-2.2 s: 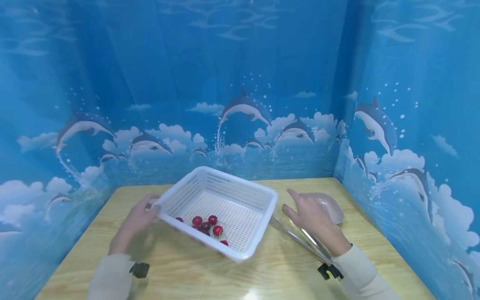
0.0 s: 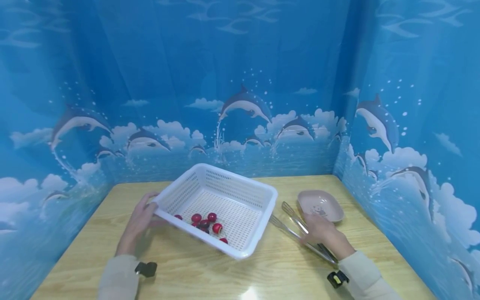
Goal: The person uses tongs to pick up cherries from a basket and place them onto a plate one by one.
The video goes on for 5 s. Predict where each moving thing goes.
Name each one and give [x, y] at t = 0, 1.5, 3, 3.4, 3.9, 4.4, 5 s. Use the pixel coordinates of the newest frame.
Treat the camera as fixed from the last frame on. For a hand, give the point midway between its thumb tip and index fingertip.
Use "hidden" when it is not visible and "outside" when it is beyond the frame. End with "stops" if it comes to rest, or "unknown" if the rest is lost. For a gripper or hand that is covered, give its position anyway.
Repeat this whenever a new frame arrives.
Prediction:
metal tongs: [302, 231] [313, 209] [297, 182] [276, 182] [248, 188] [236, 196] [236, 197]
right hand: [301, 232] [310, 213] [292, 184] [272, 184] [248, 189] [237, 196] [237, 200]

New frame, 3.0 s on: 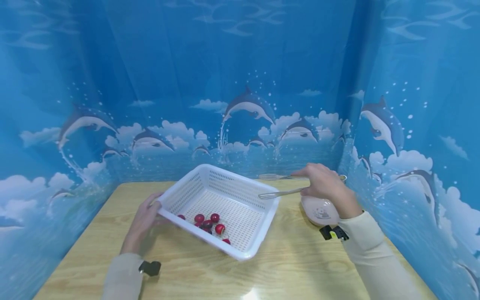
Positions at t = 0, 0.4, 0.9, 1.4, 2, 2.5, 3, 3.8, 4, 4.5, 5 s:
metal tongs: [300, 183] [279, 184] [251, 189] [239, 196] [239, 198] [238, 200] [237, 199] [248, 185] [255, 183] [280, 179] [310, 176]
red cherry: [215, 218] [215, 218] [215, 218] [215, 218] [215, 218] [215, 218] [216, 216] [221, 200] [226, 197] [249, 188] [275, 183]
right hand: [295, 185] [276, 186] [251, 190] [240, 197] [240, 201] [239, 202] [238, 200] [248, 188] [254, 186] [277, 180] [305, 177]

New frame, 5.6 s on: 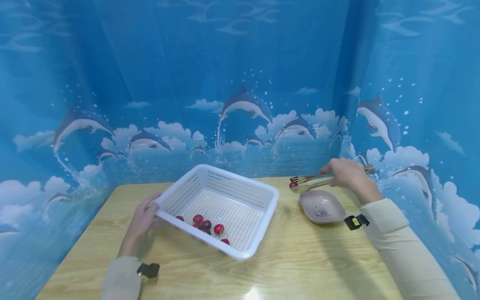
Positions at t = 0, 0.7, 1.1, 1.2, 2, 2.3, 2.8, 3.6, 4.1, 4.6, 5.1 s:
metal tongs: [329, 178] [338, 188] [339, 192] [340, 193] [341, 188] [336, 177] [315, 172] [270, 174] [245, 181] [224, 189] [211, 193]
red cherry: [294, 186] [306, 196] [309, 200] stops
right hand: [325, 180] [337, 191] [338, 194] [339, 195] [338, 189] [331, 180] [310, 175] [265, 176] [243, 184] [225, 189] [211, 191]

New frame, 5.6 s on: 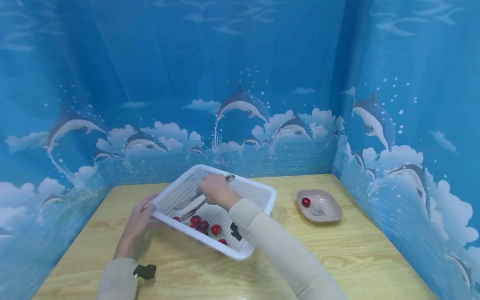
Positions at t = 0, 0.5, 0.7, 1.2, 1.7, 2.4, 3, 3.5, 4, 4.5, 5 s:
metal tongs: [203, 197] [198, 200] [197, 200] [197, 198] [203, 191] [213, 183] [222, 181] [231, 178] [249, 176] [271, 175] [294, 175]
red cherry: [176, 220] [174, 217] [173, 217] [173, 216] [178, 209] [184, 199] [191, 197] [199, 192] [214, 189] [233, 183] [254, 182]
right hand: [201, 196] [197, 199] [195, 200] [195, 197] [202, 189] [214, 182] [221, 184] [231, 178] [247, 176] [268, 175] [291, 175]

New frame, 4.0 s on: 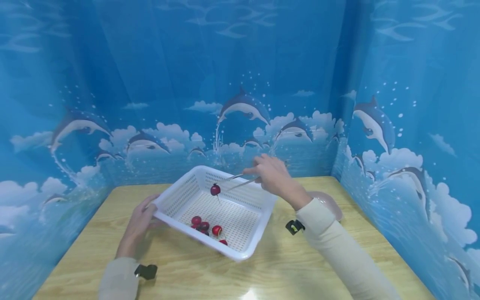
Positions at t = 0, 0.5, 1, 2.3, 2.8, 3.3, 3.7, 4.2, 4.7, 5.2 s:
metal tongs: [250, 177] [272, 176] [295, 177] [346, 190] [354, 197] [352, 198] [352, 199] [343, 185] [310, 176] [276, 179]
red cherry: [215, 190] [235, 184] [256, 182] [305, 192] [315, 198] [315, 201] stops
right hand: [249, 177] [269, 176] [292, 177] [341, 192] [349, 198] [348, 200] [347, 200] [334, 187] [303, 177] [271, 182]

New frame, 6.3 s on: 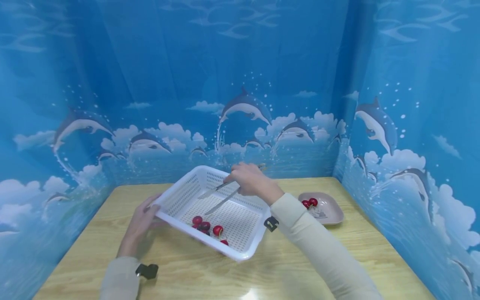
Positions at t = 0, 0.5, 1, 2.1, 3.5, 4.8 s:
metal tongs: [231, 188] [224, 191] [219, 198] [217, 195] [242, 183] [276, 178]
red cherry: [197, 221] [197, 221] [197, 221] [196, 215] [213, 199] [241, 189]
right hand: [231, 189] [224, 192] [220, 198] [217, 193] [241, 184] [273, 179]

